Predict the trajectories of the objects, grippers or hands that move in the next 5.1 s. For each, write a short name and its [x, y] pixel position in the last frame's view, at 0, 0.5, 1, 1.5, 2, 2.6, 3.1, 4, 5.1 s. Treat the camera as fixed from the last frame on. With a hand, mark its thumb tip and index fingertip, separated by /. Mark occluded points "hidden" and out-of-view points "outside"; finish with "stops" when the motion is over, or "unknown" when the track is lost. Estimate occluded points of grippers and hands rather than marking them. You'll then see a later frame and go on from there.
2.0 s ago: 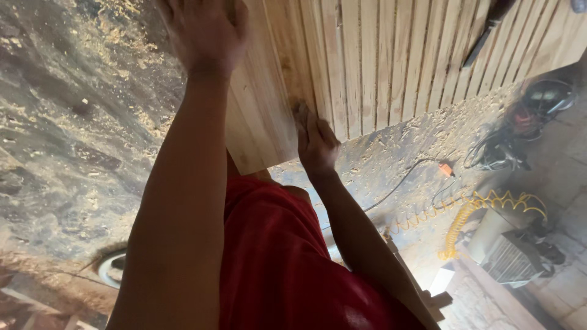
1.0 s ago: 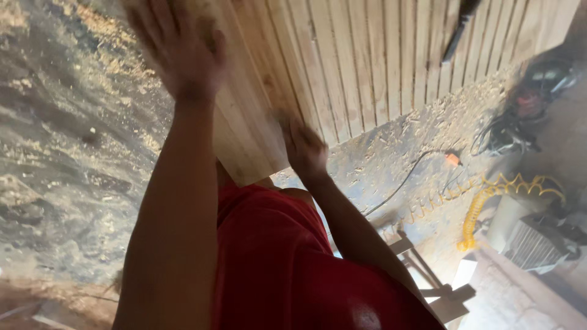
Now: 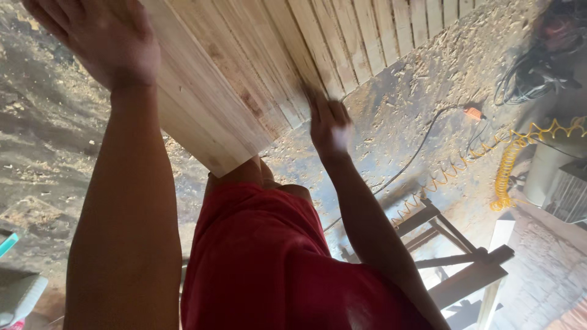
flat brown sandpaper block: [310, 94] [293, 103] [291, 109] [264, 66] [280, 120] [308, 86] [322, 107] outside outside
left hand: outside [143, 2]/[82, 5] [196, 41]/[156, 15] [191, 34]/[149, 13] [189, 30]/[139, 7] [191, 26]/[136, 3] [198, 29]/[147, 2] outside outside
right hand: [313, 95]/[316, 87] [295, 111]/[297, 101] [290, 110]/[288, 98] [272, 85]/[272, 78] [281, 117]/[275, 112] [311, 97]/[319, 99] [320, 104]/[326, 114] outside outside

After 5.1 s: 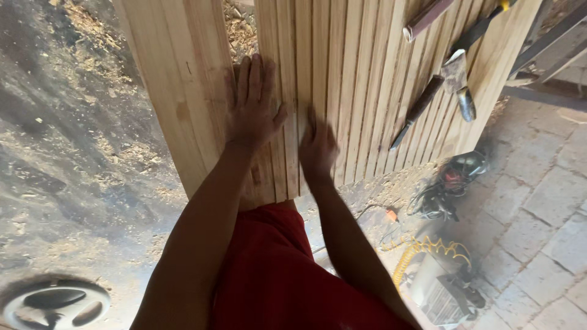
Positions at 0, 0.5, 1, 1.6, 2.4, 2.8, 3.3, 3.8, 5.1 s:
flat brown sandpaper block: [311, 119] [312, 74] [315, 8] outside [306, 53] outside [296, 87] outside [308, 144]
left hand: [287, 102]/[269, 60] [284, 106]/[267, 65] [289, 107]/[272, 64] [286, 101]/[268, 59] [281, 95]/[264, 56] [284, 98]/[265, 56] [267, 93]/[261, 58] [268, 97]/[264, 59] [277, 95]/[272, 55]
right hand: [310, 113]/[314, 107] [312, 73]/[317, 80] outside outside [304, 59]/[309, 52] outside [296, 92]/[300, 89] outside [306, 150]/[310, 149]

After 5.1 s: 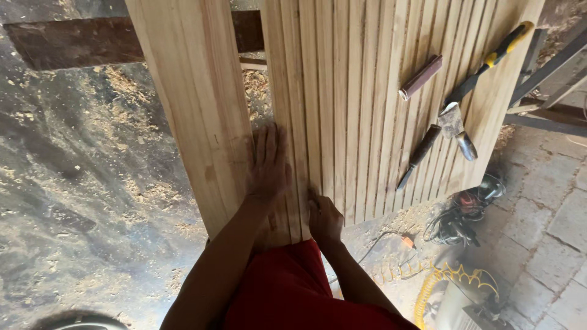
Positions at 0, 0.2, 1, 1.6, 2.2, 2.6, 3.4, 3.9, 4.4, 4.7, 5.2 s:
flat brown sandpaper block: [313, 197] [331, 176] [361, 50] outside outside outside outside outside outside outside outside
left hand: [284, 158]/[279, 128] [288, 156]/[279, 127] [297, 154]/[285, 125] [319, 76]/[299, 40] [324, 46]/[298, 10] [321, 43]/[295, 8] [318, 47]/[292, 12] [320, 46]/[295, 12] [319, 47]/[298, 10] stops
right hand: [311, 203]/[315, 201] [329, 175]/[332, 176] [353, 53]/[355, 51] [353, 5]/[356, 2] outside outside [340, 1]/outside outside outside outside outside

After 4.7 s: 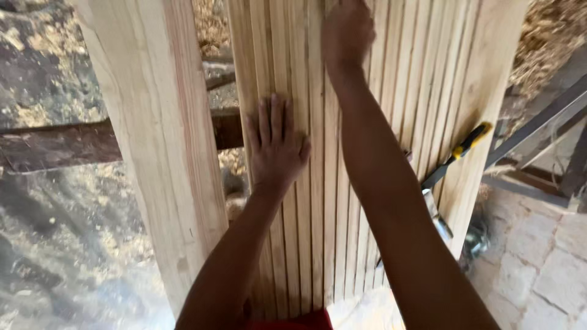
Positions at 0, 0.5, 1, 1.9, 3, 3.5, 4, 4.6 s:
flat brown sandpaper block: [335, 40] [336, 6] [334, 26] [362, 179] stops
chisel with dark wooden handle: [403, 223] [403, 223] [403, 223] [403, 223] [419, 229] [462, 35] [408, 1] outside
left hand: [308, 141]/[287, 108] [305, 139]/[285, 107] [306, 134]/[286, 102] [303, 126]/[283, 95] [314, 105]/[302, 75] [320, 5]/outside outside outside
right hand: [342, 32]/[341, 27] [336, 29]/[341, 11] [328, 36]/[334, 25] [361, 179]/[372, 169] [410, 233]/[413, 223] [471, 44]/[448, 40] outside/[401, 3] outside

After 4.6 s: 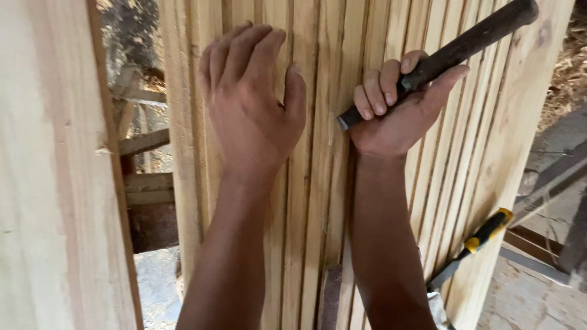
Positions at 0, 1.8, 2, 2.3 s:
chisel with dark wooden handle: [436, 65] [371, 54] [363, 57] [360, 53]
left hand: [288, 67]/[276, 34] [290, 59]/[275, 55] unknown
right hand: [469, 77]/[403, 84] [417, 32]/[369, 57] [421, 44]/[366, 76] [417, 39]/[364, 83]

